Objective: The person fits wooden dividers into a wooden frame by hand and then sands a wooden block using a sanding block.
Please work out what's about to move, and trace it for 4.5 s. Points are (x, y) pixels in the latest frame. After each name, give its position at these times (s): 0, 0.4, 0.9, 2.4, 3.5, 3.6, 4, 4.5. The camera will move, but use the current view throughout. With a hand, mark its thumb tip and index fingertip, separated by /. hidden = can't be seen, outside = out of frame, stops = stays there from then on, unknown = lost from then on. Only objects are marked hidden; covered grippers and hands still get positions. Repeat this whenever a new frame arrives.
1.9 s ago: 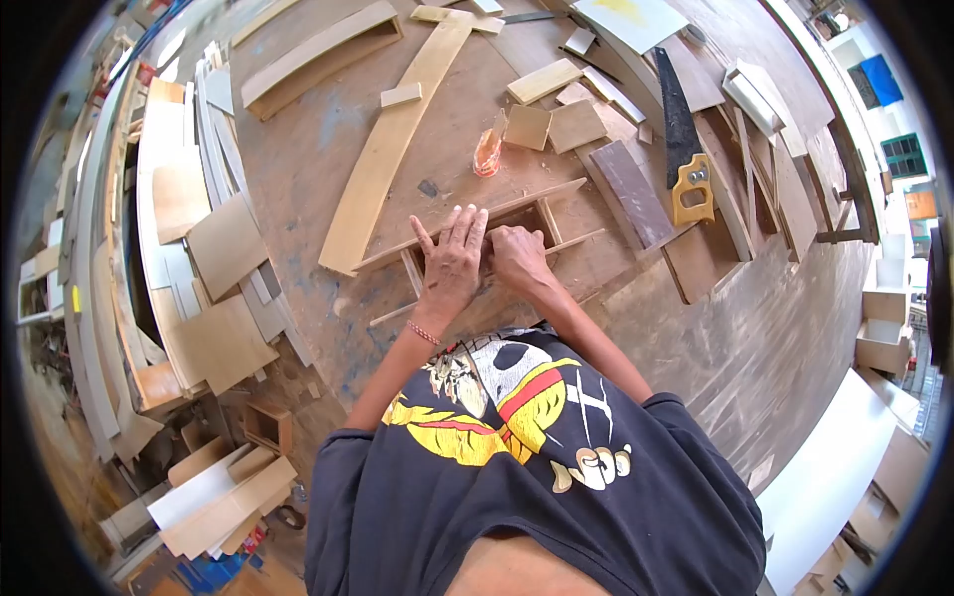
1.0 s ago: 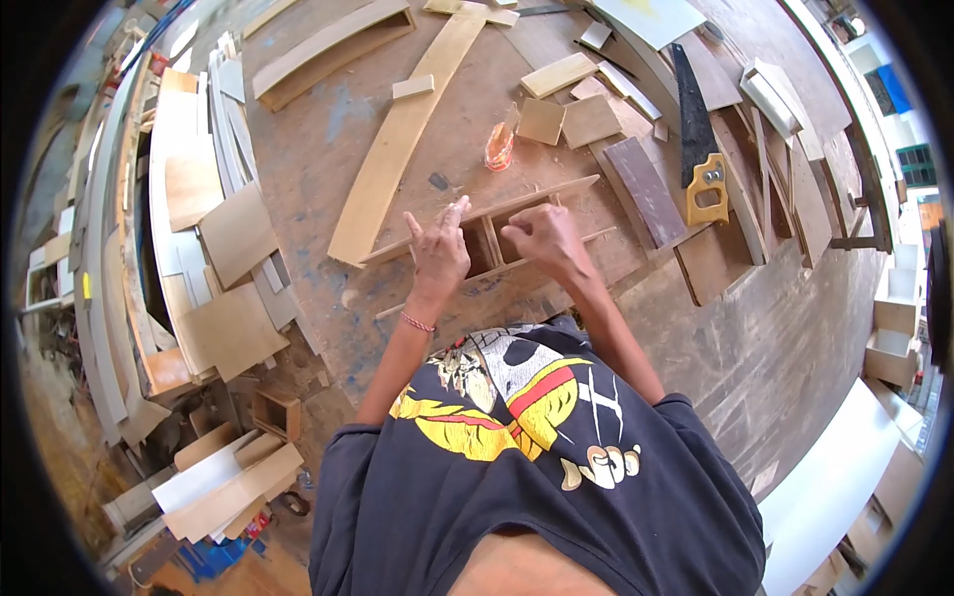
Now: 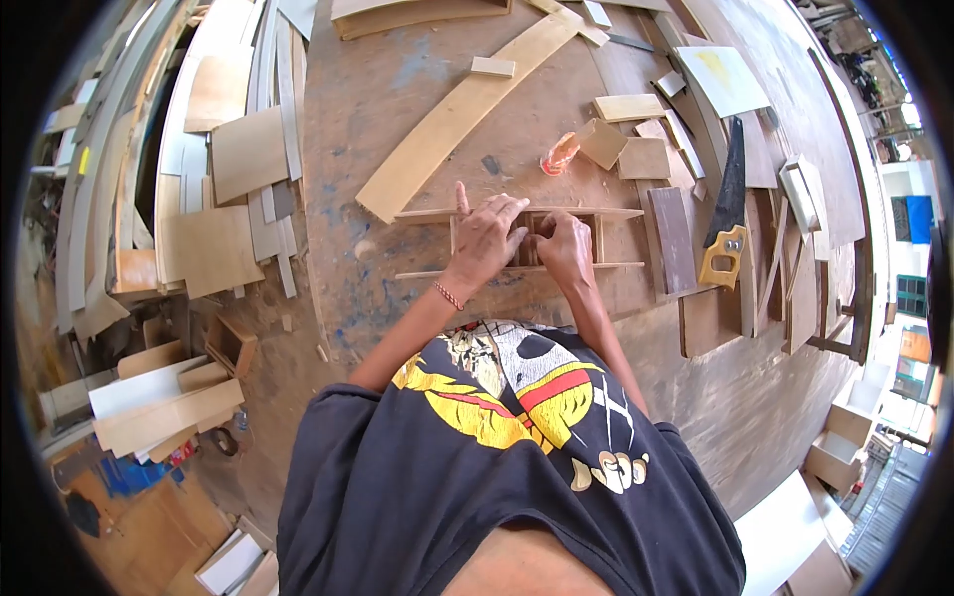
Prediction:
left hand: (522, 231)/(523, 201) (523, 230)/(525, 204) (525, 228)/(526, 208) (526, 226)/(526, 208) (529, 223)/(529, 204) (527, 221)/(529, 202) (541, 219)/(539, 201) (579, 223)/(597, 211)
right hand: (529, 236)/(544, 232) (536, 237)/(541, 233) (531, 236)/(542, 235) (540, 260)/(540, 241) (539, 260)/(539, 239) (538, 257)/(541, 241) (547, 262)/(548, 234) (603, 266)/(619, 238)

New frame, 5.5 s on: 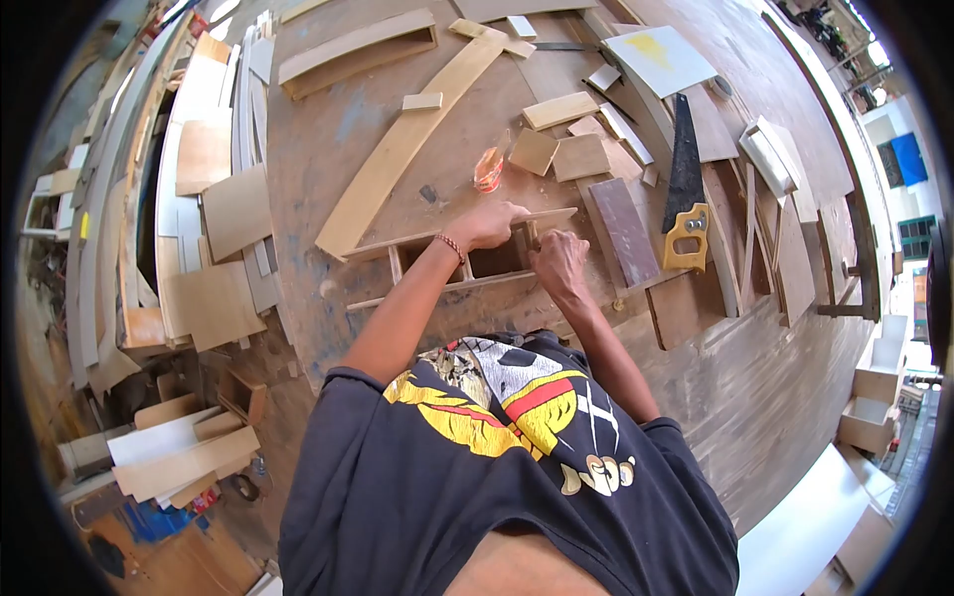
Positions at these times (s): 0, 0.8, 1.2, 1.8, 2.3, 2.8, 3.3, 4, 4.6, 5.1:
left hand: (503, 228)/(527, 217) (507, 230)/(522, 225) (506, 232)/(526, 223) (502, 231)/(526, 217) (503, 234)/(527, 214) (509, 224)/(506, 203) (538, 216)/(507, 235) (582, 179)/(579, 187) (589, 156)/(584, 173) (579, 148)/(579, 146)
right hand: (529, 255)/(541, 251) (532, 253)/(544, 251) (531, 286)/(535, 236) (538, 267)/(536, 233) (540, 260)/(539, 227) (551, 273)/(568, 248) (535, 245)/(541, 248) (605, 191)/(606, 194) (607, 165)/(603, 164) (606, 157)/(603, 143)

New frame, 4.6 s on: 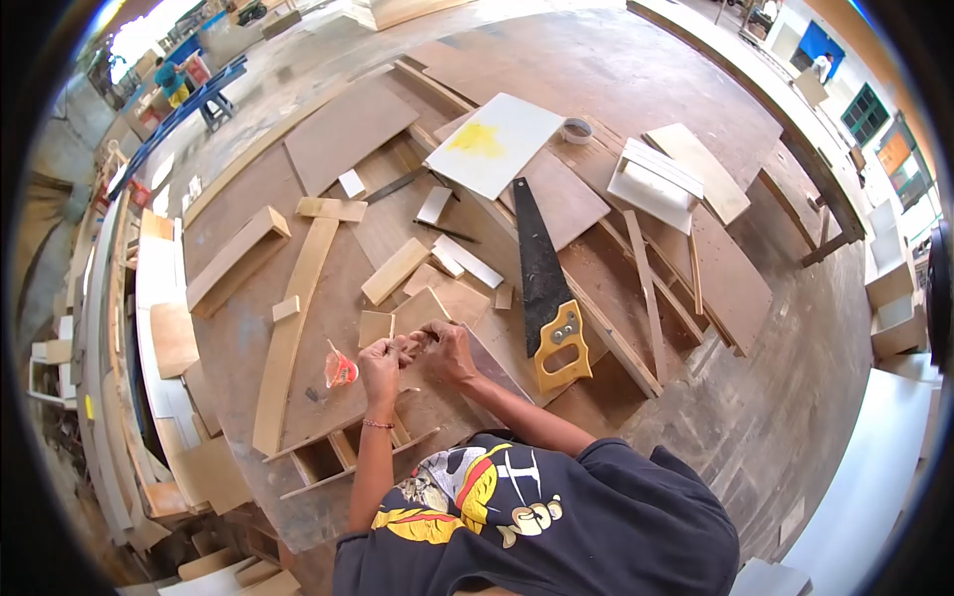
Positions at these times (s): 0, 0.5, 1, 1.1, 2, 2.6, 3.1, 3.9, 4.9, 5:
left hand: (401, 334)/(406, 351) (404, 319)/(407, 313) (402, 324)/(398, 340) (403, 326)/(399, 343) (392, 315)/(394, 318) (385, 299)/(391, 304) (380, 315)/(380, 319) (301, 436)/(296, 427) (258, 502)/(267, 479) (251, 493)/(262, 471)
right hand: (422, 334)/(420, 333) (432, 316)/(425, 301) (425, 302)/(427, 300) (423, 301)/(423, 300) (409, 307)/(404, 291) (397, 288)/(392, 281) (400, 310)/(401, 291) (413, 378)/(401, 350) (429, 406)/(415, 373) (433, 403)/(417, 373)

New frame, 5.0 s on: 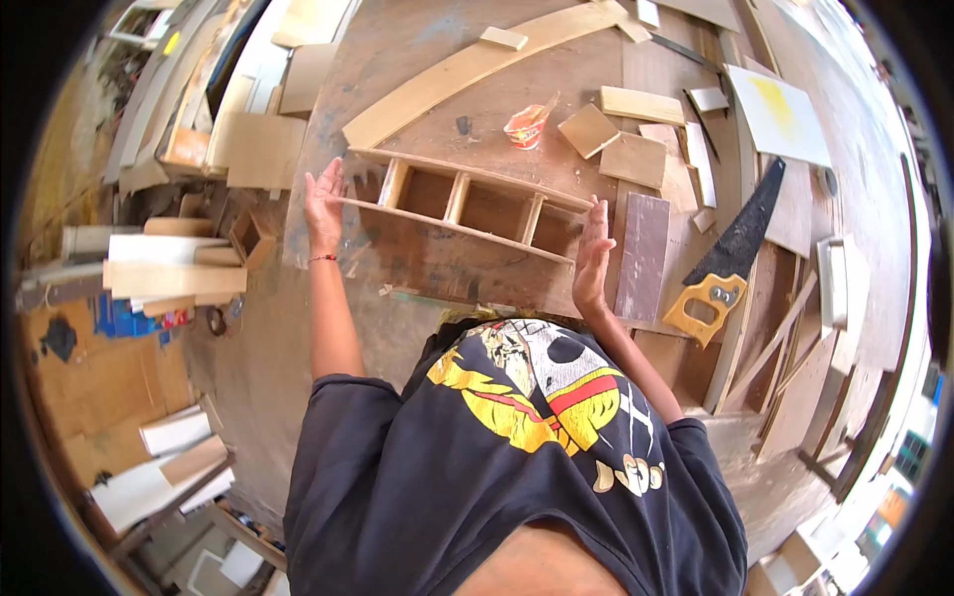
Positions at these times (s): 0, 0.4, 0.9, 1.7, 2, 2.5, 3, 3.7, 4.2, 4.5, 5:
light wooden block: (632, 159) (632, 159) (632, 159) (632, 159) (632, 159) (632, 210) (593, 235) stops
left hand: (303, 174)/(333, 160) (321, 152)/(351, 145) (328, 162)/(361, 147) (319, 163)/(348, 149) (428, 167)/(414, 112) (538, 220)/(556, 166) (556, 200)/(580, 181) (582, 189)/(597, 194) stops
right hand: (614, 242)/(605, 201) (612, 241)/(601, 197) (614, 244)/(600, 196) (635, 195)/(649, 190) (624, 160)/(675, 152) (629, 243)/(646, 242) (580, 275)/(597, 270) (567, 278)/(600, 245) (566, 278)/(599, 244) (561, 274)/(600, 246) (570, 272)/(599, 243)

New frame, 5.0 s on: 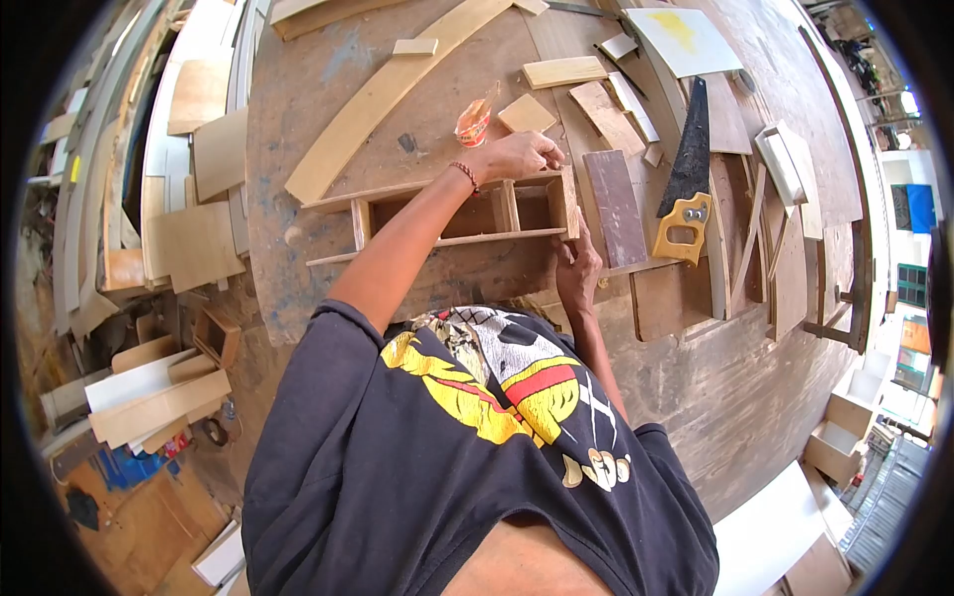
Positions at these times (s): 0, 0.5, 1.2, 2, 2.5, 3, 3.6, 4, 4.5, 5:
light wooden block: (568, 203) (568, 203) (567, 203) (613, 192) (612, 172) (604, 208) (623, 202) (637, 182) (654, 215) (634, 306)
purple-brown sanding block: (614, 209) (614, 209) (614, 209) (614, 209) (614, 209) (619, 188) (642, 181) (681, 185) (677, 241) (670, 309)
left hand: (545, 162)/(560, 163) (544, 166)/(559, 166) (542, 167)/(560, 169) (590, 152)/(578, 119) (610, 147)/(626, 153) (621, 209)/(612, 193) (645, 223)/(632, 185) (640, 209)/(638, 161) (652, 233)/(658, 186) (623, 335)/(652, 288)
right hand: (560, 245)/(578, 208) (554, 244)/(577, 208) (554, 248)/(583, 211) (639, 229)/(633, 216) (633, 205)/(636, 192) (600, 223)/(624, 186) (633, 205)/(648, 183) (677, 223)/(688, 189) (701, 246)/(675, 227) (677, 307)/(675, 287)

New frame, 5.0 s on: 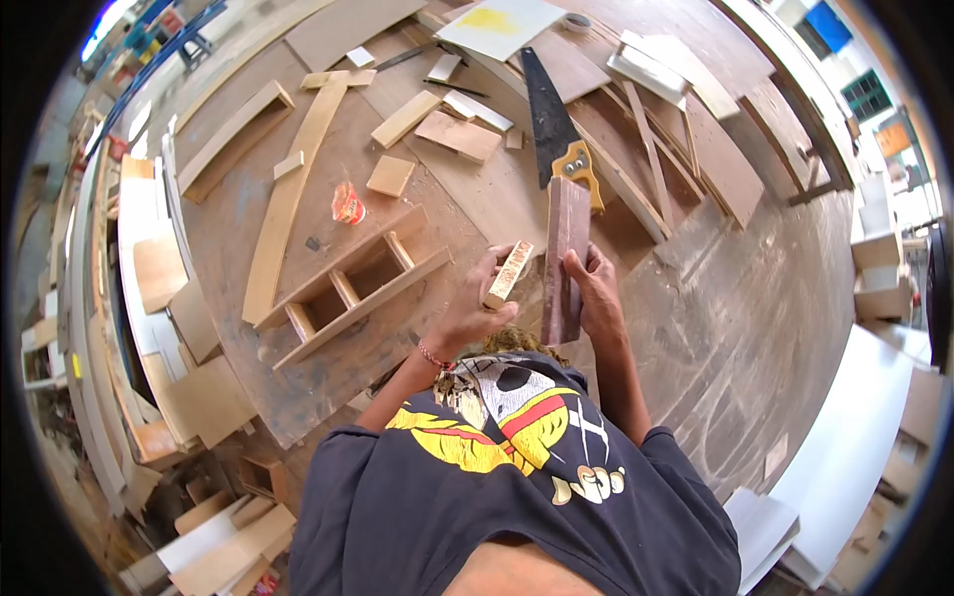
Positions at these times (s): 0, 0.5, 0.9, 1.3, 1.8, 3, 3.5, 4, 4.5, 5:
light wooden block: (508, 276) (507, 356) (525, 380) (608, 438) (620, 464) (599, 490) (637, 480) (678, 471) (676, 457) (662, 475)
purple-brown sanding block: (565, 259) (550, 363) (569, 393) (652, 423) (652, 464) (642, 477) (678, 477) (708, 487) (701, 482) (690, 494)
left hand: (514, 305)/(519, 251) (509, 371)/(519, 329) (525, 400)/(542, 360) (599, 454)/(624, 424) (613, 477)/(639, 453) (594, 505)/(617, 477) (627, 497)/(658, 468) (663, 486)/(694, 463) (662, 470)/(690, 448) (650, 480)/(688, 467)
right hand: (563, 253)/(566, 238) (552, 376)/(579, 361) (571, 401)/(597, 390) (647, 432)/(669, 423) (654, 470)/(674, 461) (643, 483)/(664, 467) (679, 484)/(697, 472) (704, 493)/(724, 488) (697, 490)/(715, 490) (683, 502)/(699, 504)

